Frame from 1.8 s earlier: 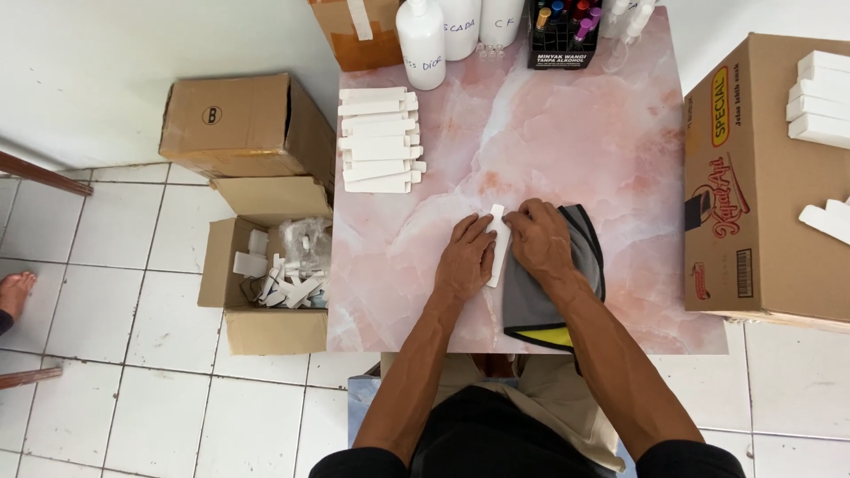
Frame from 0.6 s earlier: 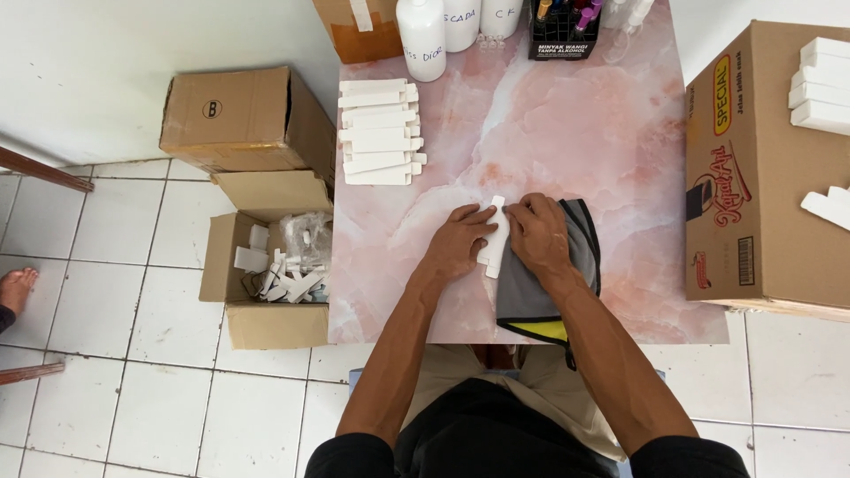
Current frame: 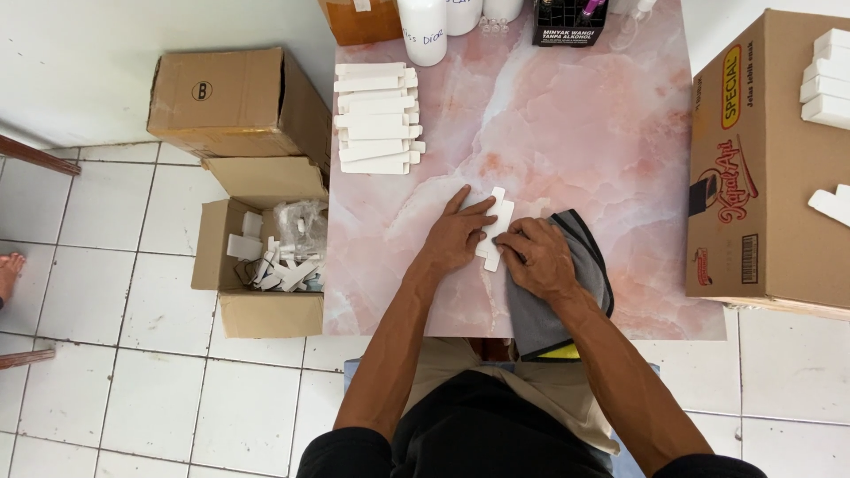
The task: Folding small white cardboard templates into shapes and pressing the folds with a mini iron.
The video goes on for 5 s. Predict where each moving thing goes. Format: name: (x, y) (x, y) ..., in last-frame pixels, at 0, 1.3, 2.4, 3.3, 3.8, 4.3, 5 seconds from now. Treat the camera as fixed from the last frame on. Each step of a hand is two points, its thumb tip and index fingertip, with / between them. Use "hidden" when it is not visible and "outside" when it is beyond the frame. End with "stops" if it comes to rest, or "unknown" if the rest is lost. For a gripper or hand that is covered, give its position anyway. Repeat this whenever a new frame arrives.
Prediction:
gray and yellow cloth: (558, 285) (544, 288) (529, 262) (543, 290) (544, 296) (543, 303) (539, 311)
left hand: (482, 234)/(494, 219) (484, 234)/(491, 201) (485, 233)/(489, 199) (478, 228)/(496, 216) stops
right hand: (503, 242)/(497, 243) (510, 229)/(507, 226) (497, 195)/(495, 196) (495, 243)/(487, 242) (491, 254)/(482, 258) (497, 257)/(488, 260) (503, 258)/(498, 257)

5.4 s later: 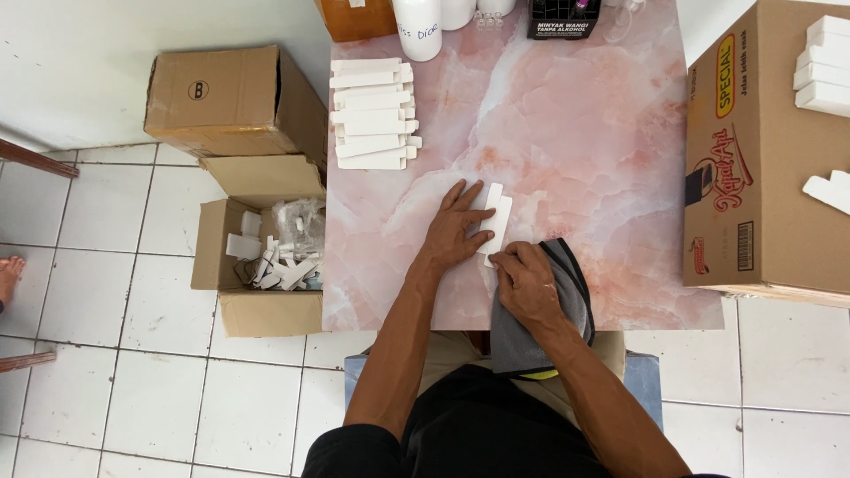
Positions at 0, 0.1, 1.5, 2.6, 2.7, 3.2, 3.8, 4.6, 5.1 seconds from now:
gray and yellow cloth: (541, 308) (543, 308) (545, 308) (536, 266) (536, 264) (538, 265) (533, 257) (590, 260) (596, 246)
left hand: (490, 234)/(493, 211) (490, 234)/(493, 211) (489, 235)/(493, 212) (490, 235)/(491, 211) (490, 233)/(484, 210) (483, 241)/(475, 225) (481, 242)/(473, 223) (490, 240)/(472, 218) (483, 237)/(483, 211)
right hand: (500, 259)/(492, 260) (500, 262)/(491, 263) (498, 260)/(495, 263) (509, 197)/(508, 197) (512, 194)/(510, 193) (493, 206)/(491, 209) (495, 196)/(493, 197) (571, 186)/(569, 184) (501, 235)/(499, 208)

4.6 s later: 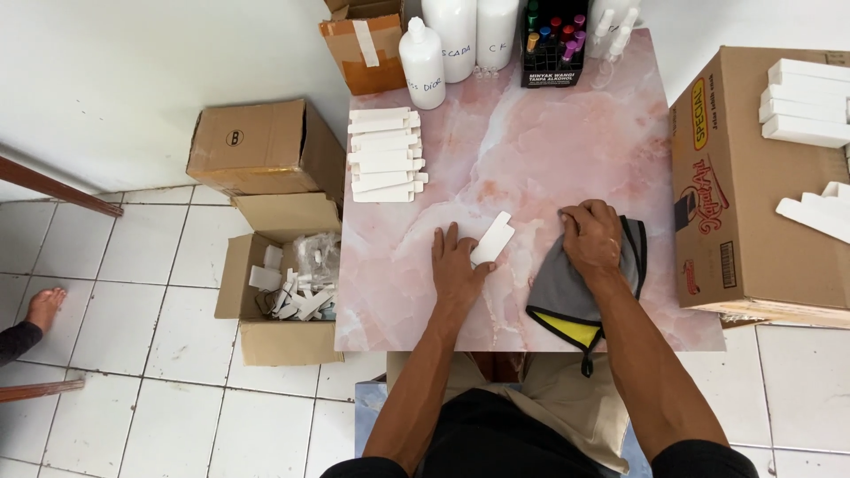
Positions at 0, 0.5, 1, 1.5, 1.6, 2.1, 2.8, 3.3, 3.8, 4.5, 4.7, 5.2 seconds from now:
small white cardboard box template: (490, 244) (500, 251) (498, 247) (489, 237) (488, 243) (486, 256) (489, 269) stops
left hand: (492, 264)/(475, 244) (487, 263)/(486, 238) (491, 224)/(446, 174) (484, 239)/(465, 209) (487, 243)/(473, 214) (494, 237)/(492, 235) (487, 231)/(489, 233) (476, 227)/(475, 227) stops
right hand: (566, 214)/(564, 212) (501, 259)/(500, 234) (502, 248)/(495, 245) (485, 241)/(487, 240) (488, 236)/(491, 236) (498, 229)/(492, 235) (489, 238)/(486, 245) (481, 258)/(486, 242) (481, 261)/(484, 249) stops

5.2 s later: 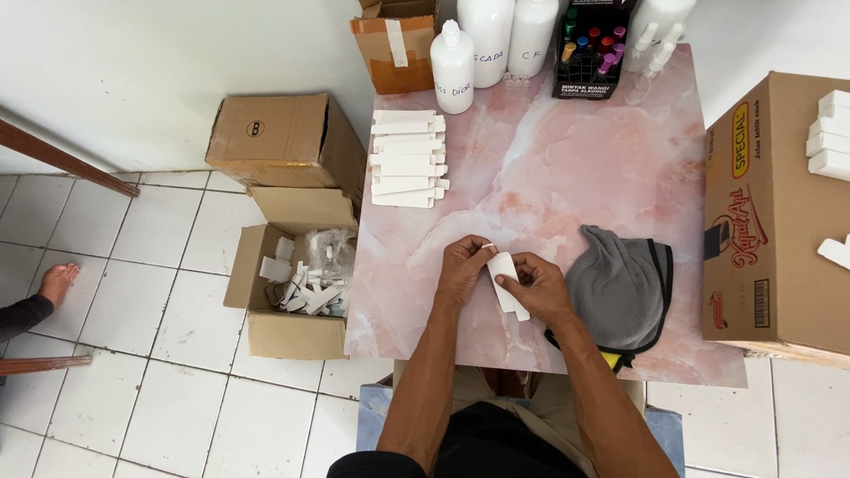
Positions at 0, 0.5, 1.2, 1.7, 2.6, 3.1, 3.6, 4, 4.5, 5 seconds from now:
small white cardboard box template: (507, 283) (545, 238) (506, 264) (509, 279) (493, 280) (491, 284) (551, 241) (544, 249) (509, 267) (505, 266)
left hand: (497, 247)/(494, 246) (452, 225)/(475, 226) (510, 253)/(504, 247) (516, 265)/(512, 261) (501, 245)/(498, 244) (498, 246)/(496, 241) (484, 232)/(499, 236) (488, 232)/(496, 234) (507, 247)/(503, 238) (507, 253)/(497, 235)
right hand: (499, 277)/(503, 265) (541, 244)/(551, 233) (531, 253)/(518, 256) (531, 241)/(525, 245) (498, 269)/(500, 270) (491, 280)/(499, 285) (554, 242)/(554, 238) (540, 253)/(545, 244) (512, 276)/(506, 272) (510, 260)/(514, 244)

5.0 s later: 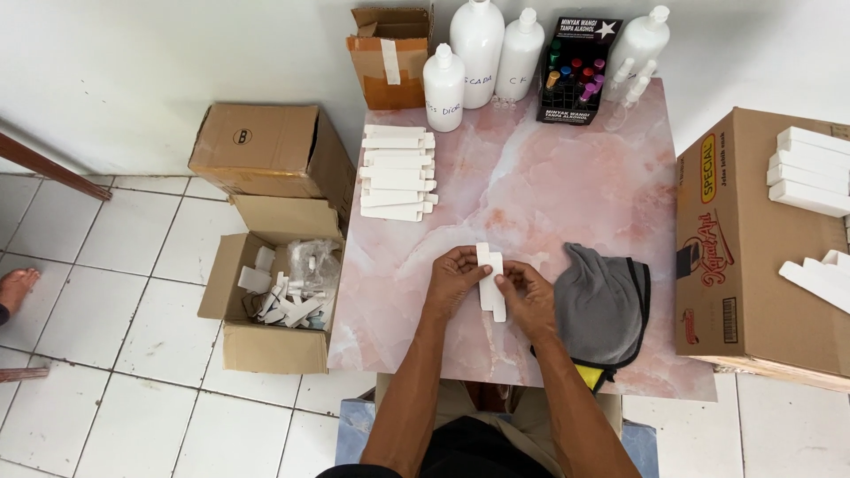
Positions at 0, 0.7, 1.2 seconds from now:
left hand: (494, 269)/(484, 251) (480, 250)/(483, 252) (470, 265)/(461, 251)
right hand: (497, 276)/(501, 260) (496, 277)/(495, 272) (486, 287)/(485, 286)

